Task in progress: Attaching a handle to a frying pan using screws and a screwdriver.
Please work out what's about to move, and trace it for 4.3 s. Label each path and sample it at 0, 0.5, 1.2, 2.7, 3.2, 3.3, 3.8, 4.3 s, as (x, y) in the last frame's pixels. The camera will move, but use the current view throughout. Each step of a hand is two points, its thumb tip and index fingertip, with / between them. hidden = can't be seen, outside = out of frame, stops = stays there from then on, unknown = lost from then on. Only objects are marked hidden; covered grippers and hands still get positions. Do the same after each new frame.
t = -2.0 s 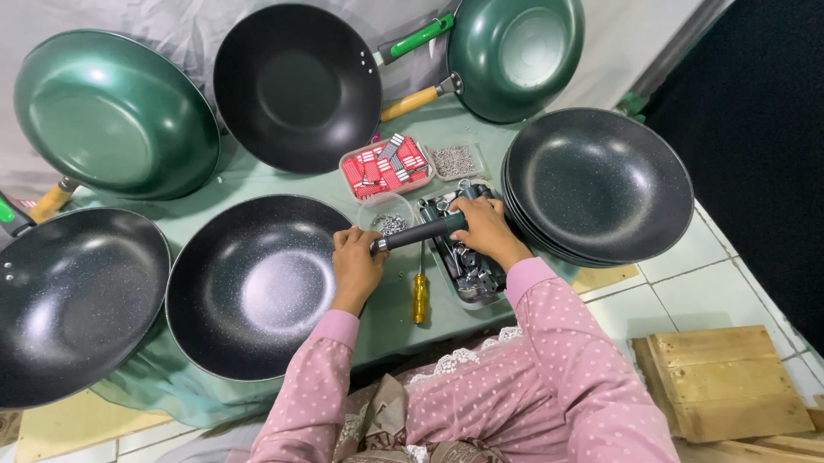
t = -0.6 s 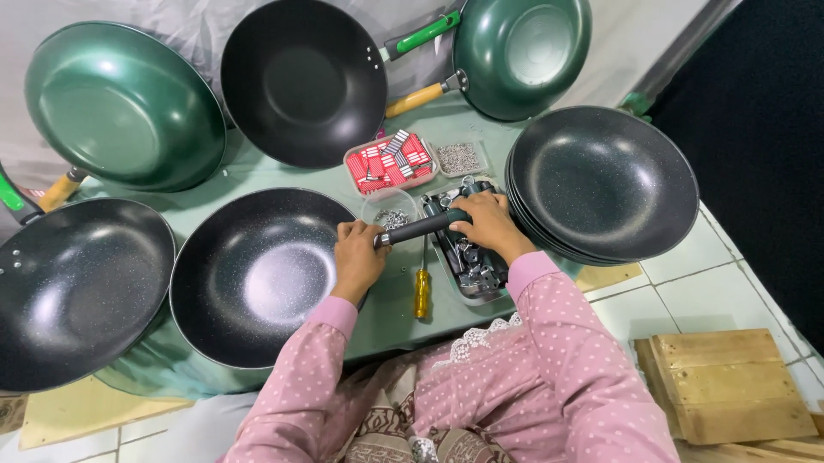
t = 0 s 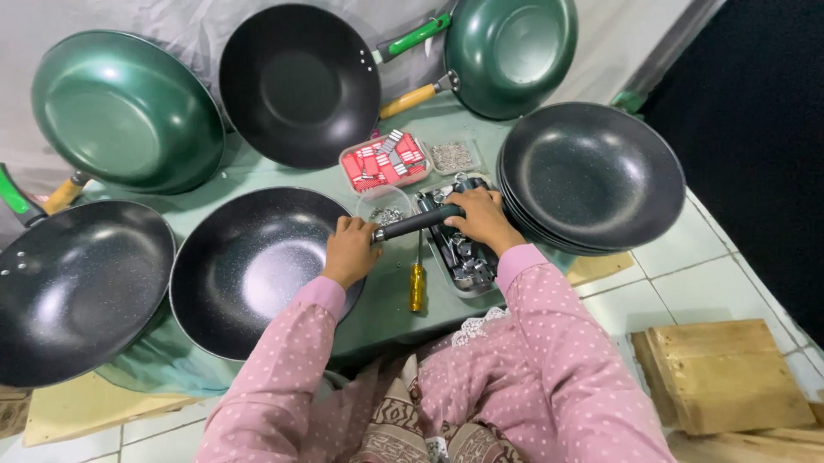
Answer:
black pan handle with dark green end: (417, 223) (419, 224) (409, 213) (407, 202) stops
left hand: (380, 253)/(376, 231) (382, 249)/(376, 229) (379, 240)/(373, 225) (369, 231)/(365, 214) stops
right hand: (446, 220)/(447, 206) (449, 229)/(450, 205) (446, 196)/(446, 170) (441, 176)/(458, 170) (440, 176)/(455, 174) (441, 178)/(455, 176) (457, 191)/(457, 181) (455, 192)/(454, 179)

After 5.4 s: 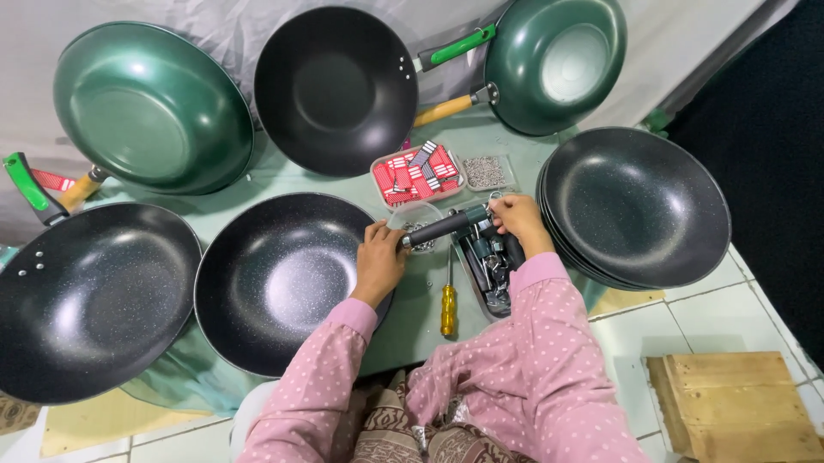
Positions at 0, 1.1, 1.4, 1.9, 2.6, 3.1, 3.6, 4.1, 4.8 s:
right hand: (491, 200)/(491, 204) (488, 209)/(490, 205) (490, 214)/(490, 203) (488, 205)/(489, 202) (488, 203)/(489, 207) (487, 212)/(488, 199) (487, 204)/(487, 206) (487, 207)/(488, 205) (487, 216)/(489, 205)

